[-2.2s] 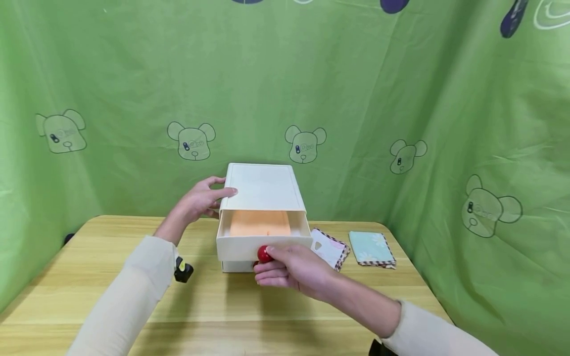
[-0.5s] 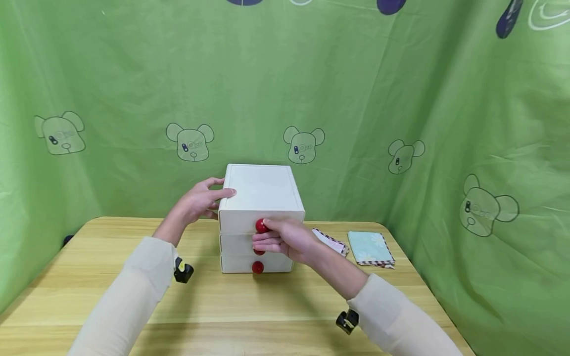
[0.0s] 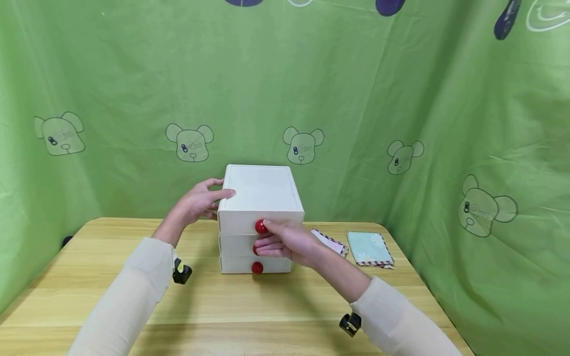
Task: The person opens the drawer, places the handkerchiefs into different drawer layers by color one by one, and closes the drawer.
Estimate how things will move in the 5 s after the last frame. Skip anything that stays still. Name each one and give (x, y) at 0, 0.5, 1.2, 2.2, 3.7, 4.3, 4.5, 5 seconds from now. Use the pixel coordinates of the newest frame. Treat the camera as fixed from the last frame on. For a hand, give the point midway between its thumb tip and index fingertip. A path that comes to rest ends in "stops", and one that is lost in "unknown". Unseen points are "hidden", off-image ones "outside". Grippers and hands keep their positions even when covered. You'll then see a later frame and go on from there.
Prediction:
white drawer with red knob: (254, 247) (254, 247) (258, 246) (259, 246) (259, 258) (260, 265) (260, 269) (261, 275)
right hand: (275, 227) (281, 239) (274, 248) (270, 248) (271, 261) (271, 271) (271, 277) (273, 290)

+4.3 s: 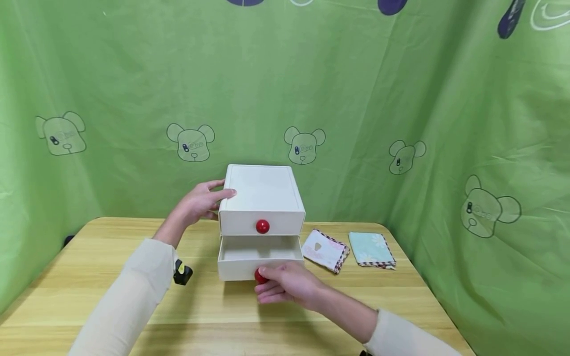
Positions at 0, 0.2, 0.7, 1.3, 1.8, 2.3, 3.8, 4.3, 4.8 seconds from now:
white drawer with red knob: (261, 265) (261, 269) (262, 275) (263, 280) (263, 284) stops
right hand: (272, 271) (272, 277) (274, 291) (274, 301) (275, 310) (274, 312) (288, 316) (305, 272) (343, 212)

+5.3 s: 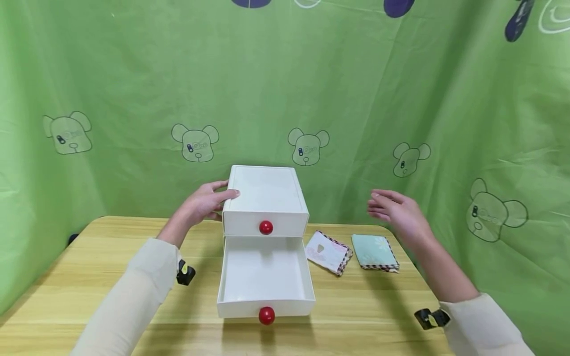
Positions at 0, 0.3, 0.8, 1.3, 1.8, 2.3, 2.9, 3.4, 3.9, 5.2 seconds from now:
right hand: (385, 193) (397, 201) (401, 222) (406, 240) (405, 249) (402, 253) (400, 257) (400, 260) (402, 259) (402, 247)

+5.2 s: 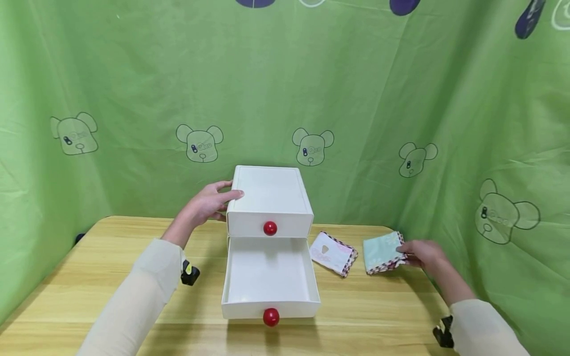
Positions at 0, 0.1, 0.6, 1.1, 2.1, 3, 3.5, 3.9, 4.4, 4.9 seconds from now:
mint green daisy handkerchief: (384, 253) (385, 251) (384, 247) (376, 241) (354, 239) (333, 246) (310, 252) (295, 258) (278, 263) (269, 266)
right hand: (408, 249) (408, 247) (405, 239) (400, 232) (381, 225) (360, 228) (338, 233) (322, 239) (307, 248) (300, 254)

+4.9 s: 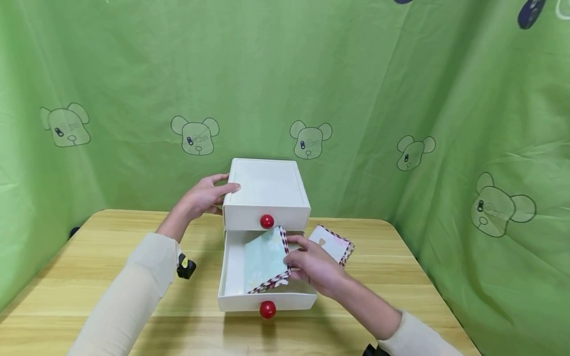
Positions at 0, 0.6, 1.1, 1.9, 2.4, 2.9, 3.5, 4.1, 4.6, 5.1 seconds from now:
white drawer with red knob: (266, 284) (266, 284) (266, 284) (266, 284) (266, 284) (266, 284) (266, 284) (267, 284) (266, 278) (266, 268)
right hand: (297, 248) (299, 253) (302, 253) (301, 247) (293, 272) (289, 307) (281, 308) (278, 304) (277, 293) (278, 277)

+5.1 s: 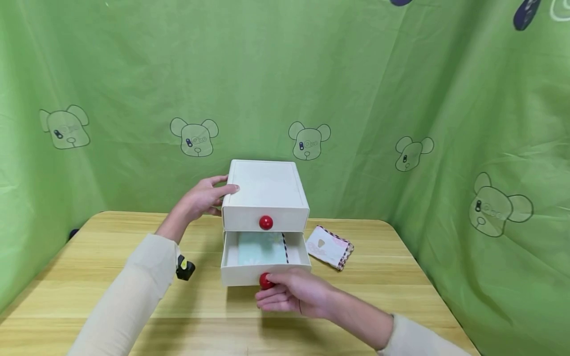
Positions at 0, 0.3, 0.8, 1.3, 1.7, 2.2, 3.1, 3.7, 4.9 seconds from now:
white drawer with red knob: (265, 269) (265, 263) (263, 253) (263, 246) stops
right hand: (278, 278) (277, 269) (276, 256) (277, 245) (277, 242) (277, 244) (279, 260) (273, 260) (273, 261)

